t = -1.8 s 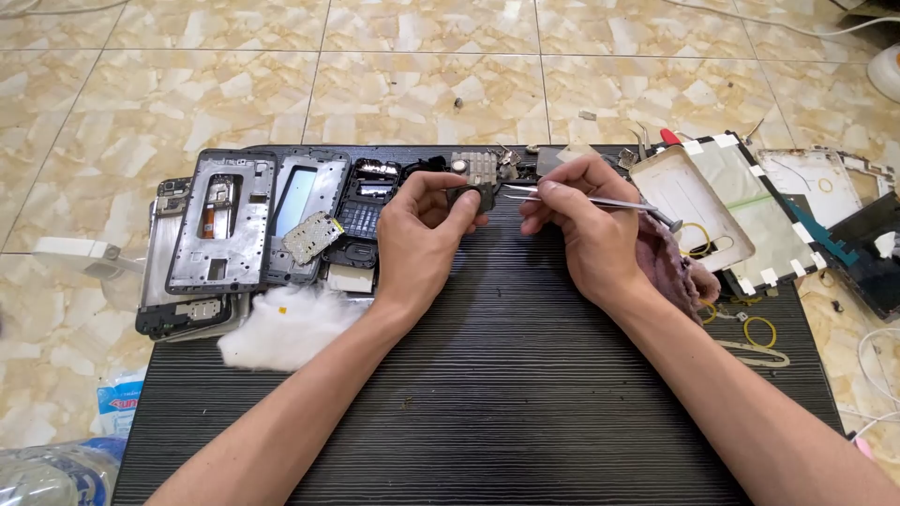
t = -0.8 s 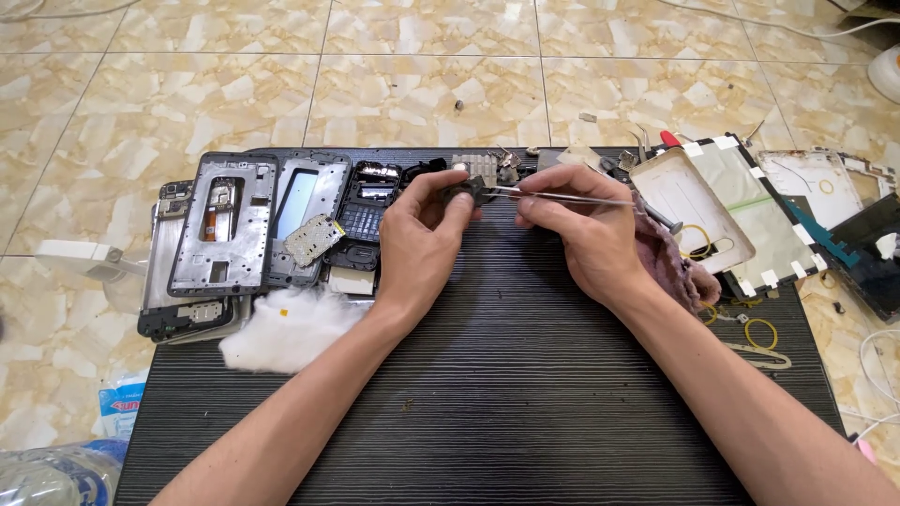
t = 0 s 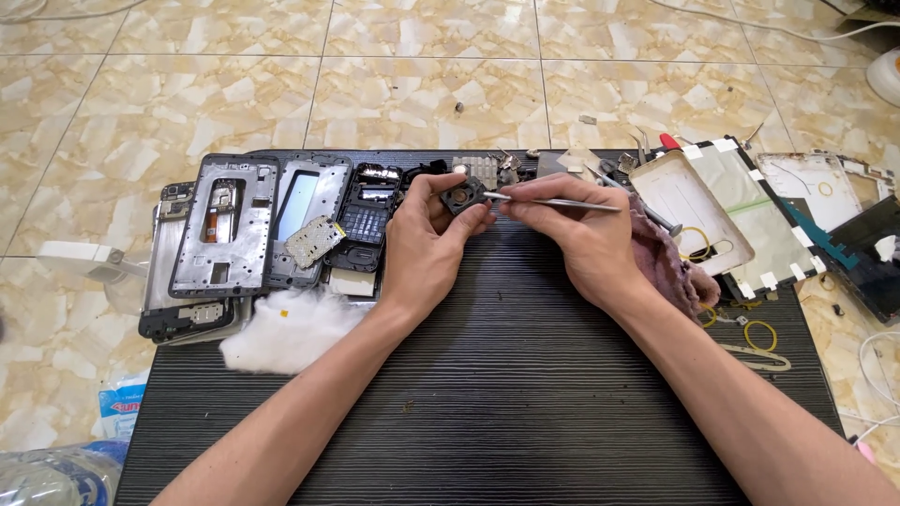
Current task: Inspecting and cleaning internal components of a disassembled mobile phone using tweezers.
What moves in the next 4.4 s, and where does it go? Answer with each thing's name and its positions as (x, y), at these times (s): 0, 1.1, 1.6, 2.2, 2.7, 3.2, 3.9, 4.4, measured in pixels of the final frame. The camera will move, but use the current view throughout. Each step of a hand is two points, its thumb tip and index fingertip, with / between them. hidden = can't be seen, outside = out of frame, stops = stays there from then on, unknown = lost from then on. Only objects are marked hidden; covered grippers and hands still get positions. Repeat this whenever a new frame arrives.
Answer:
metal tweezers: (554, 202) (562, 190) (563, 190) (564, 190) (566, 187) (562, 186) (563, 185) (555, 192)
left hand: (480, 208)/(464, 178) (479, 206)/(471, 176) (487, 207)/(472, 177) (485, 205)/(472, 176) (476, 202)/(464, 175) (486, 207)/(473, 178) (491, 211)/(480, 183) (488, 215)/(487, 190)
right hand: (505, 211)/(513, 195) (530, 193)/(532, 172) (530, 193)/(531, 177) (529, 191)/(531, 180) (536, 187)/(537, 175) (533, 188)/(532, 176) (535, 189)/(536, 173) (539, 200)/(536, 181)

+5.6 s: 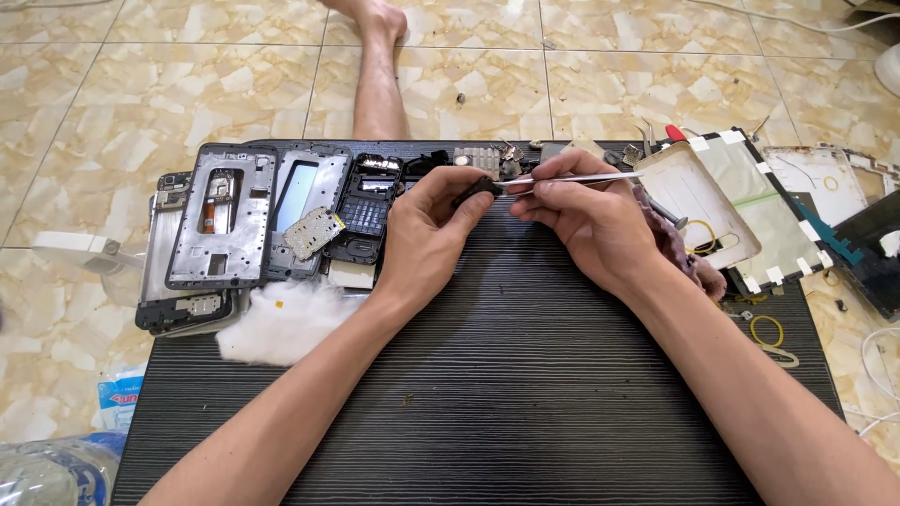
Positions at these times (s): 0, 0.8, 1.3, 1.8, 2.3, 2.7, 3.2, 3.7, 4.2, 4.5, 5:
small black speaker module: (480, 188) (480, 185) (471, 182) (476, 193) (481, 223) (474, 244) (474, 244) (495, 205) (512, 188) stops
metal tweezers: (568, 179) (569, 173) (566, 176) (578, 170) (545, 188) (522, 200) (529, 211) (538, 224) stops
black plastic phone housing: (366, 209) (366, 209) (366, 209) (366, 209) (366, 209) (377, 205) (391, 199) (417, 199) (479, 216) (487, 215) (490, 223)
small metal keypad plate: (314, 232) (314, 232) (314, 232) (314, 232) (314, 232) (314, 232) (244, 246) stops
left hand: (486, 197)/(488, 172) (479, 194)/(476, 179) (465, 185)/(469, 174) (466, 196)/(482, 161) (481, 222)/(485, 216) (436, 209)/(433, 204) (410, 216)/(374, 165) (450, 219)/(396, 153) (492, 219)/(451, 162) (496, 215)/(476, 160) (496, 216)/(488, 162)
right hand: (545, 185)/(541, 170) (554, 177)/(547, 159) (548, 178)/(542, 159) (563, 155)/(553, 157) (519, 206)/(522, 203) (530, 215)/(532, 201) (500, 251)/(473, 219) (487, 219)/(484, 191) (507, 201)/(509, 161) stops

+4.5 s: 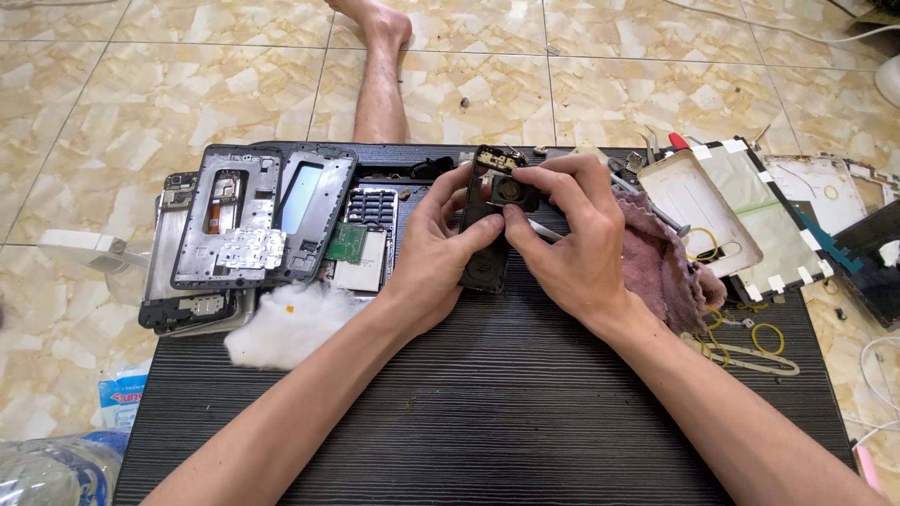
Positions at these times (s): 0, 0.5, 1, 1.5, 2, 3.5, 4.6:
small black speaker module: (515, 191) (513, 193) (520, 185) (558, 166) (529, 171) (473, 225) (476, 226)
black plastic phone housing: (488, 219) (491, 228) (490, 223) (463, 232) (488, 216) (458, 179) (462, 178)
left hand: (497, 220)/(478, 164) (497, 220)/(490, 166) (485, 216)/(474, 165) (506, 225)/(445, 166) (494, 207)/(464, 153) (418, 157)/(451, 134) (423, 158)/(450, 131)
right hand: (507, 203)/(515, 166) (510, 201)/(517, 168) (515, 196)/(522, 163) (550, 169)/(560, 144) (523, 177)/(536, 151) (476, 229)/(475, 219) (484, 241)/(483, 225)

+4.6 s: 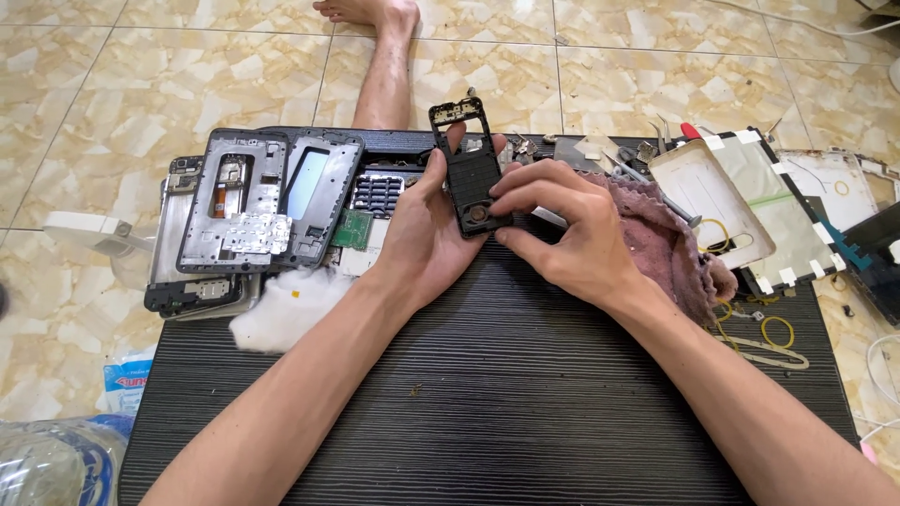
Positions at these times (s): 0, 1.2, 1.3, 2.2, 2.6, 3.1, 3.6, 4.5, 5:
small black speaker module: (484, 214) (485, 213) (486, 208) (493, 213) (502, 211) (512, 192) (515, 185) (561, 149) (514, 177)
black plastic phone housing: (470, 166) (473, 166) (473, 166) (472, 169) (479, 173) (479, 173) (476, 161) (522, 190) (515, 241)
left hand: (431, 145)/(458, 119) (437, 146)/(466, 121) (437, 146)/(463, 122) (441, 147)/(459, 124) (448, 147)/(470, 122) (444, 149)/(468, 124) (448, 154)/(464, 122) (485, 169)/(488, 168) (522, 212)/(515, 175)
right hand: (492, 229)/(492, 213) (498, 222)/(504, 207) (501, 219)/(506, 204) (498, 226)/(503, 199) (521, 202)/(514, 195) (508, 195)/(521, 174) (530, 181)/(535, 150) (561, 149)/(588, 123) (521, 182)/(534, 156)

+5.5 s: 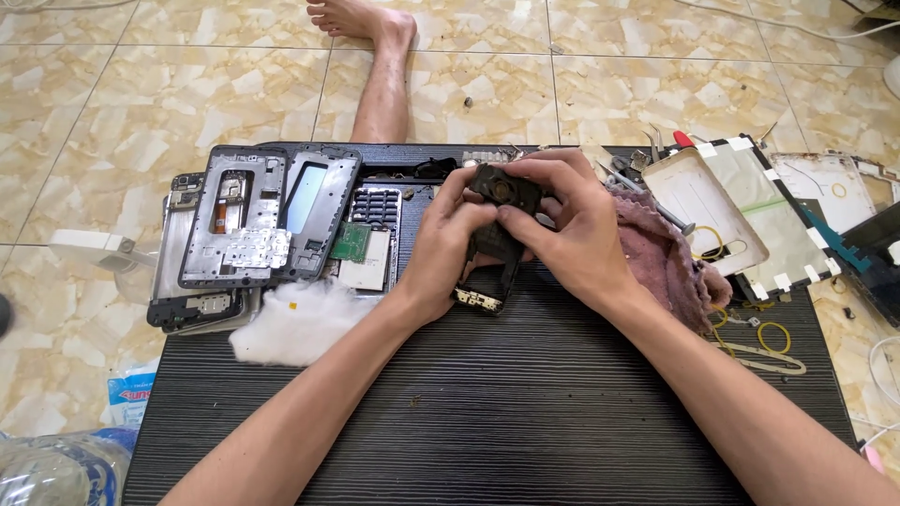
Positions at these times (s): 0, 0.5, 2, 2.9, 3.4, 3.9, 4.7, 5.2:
left hand: (492, 203)/(499, 171) (465, 175)/(495, 165) (490, 183)/(518, 177) (482, 173)/(516, 180) (469, 173)/(513, 198) (466, 179)/(506, 198) (465, 176)/(506, 164) (500, 186)/(517, 174)
right hand: (499, 210)/(508, 165) (506, 199)/(521, 166) (503, 214)/(508, 188) (501, 213)/(506, 182) (506, 214)/(511, 185) (507, 209)/(517, 178) (511, 209)/(517, 179) (505, 210)/(510, 180)

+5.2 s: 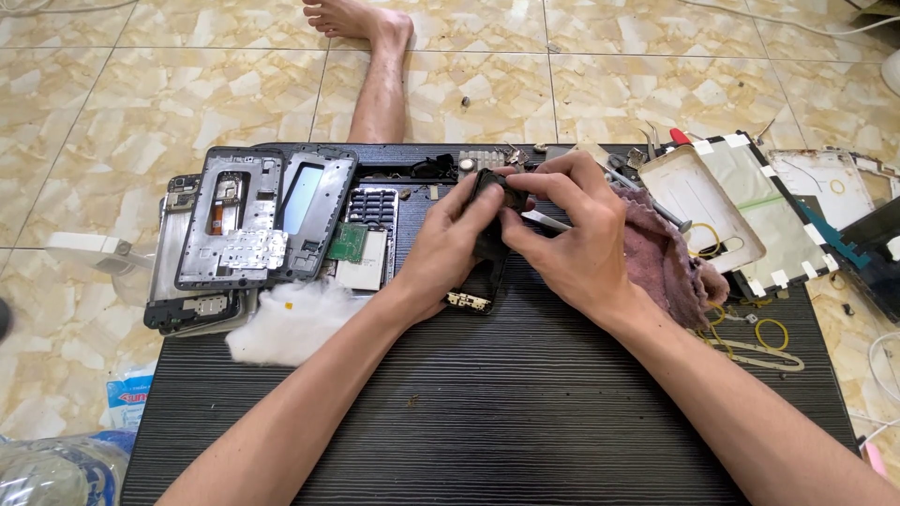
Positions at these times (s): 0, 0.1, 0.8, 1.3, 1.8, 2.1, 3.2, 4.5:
left hand: (496, 184)/(513, 172) (495, 185)/(511, 174) (489, 185)/(516, 179) (497, 192)/(507, 183) (482, 180)/(519, 173) (479, 182)/(516, 175) (466, 173)/(509, 191) (450, 182)/(490, 191)
right hand: (501, 208)/(505, 178) (504, 208)/(507, 179) (503, 216)/(507, 195) (508, 208)/(506, 188) (498, 213)/(527, 197) (505, 212)/(539, 201) (504, 196)/(501, 170) (493, 208)/(507, 167)

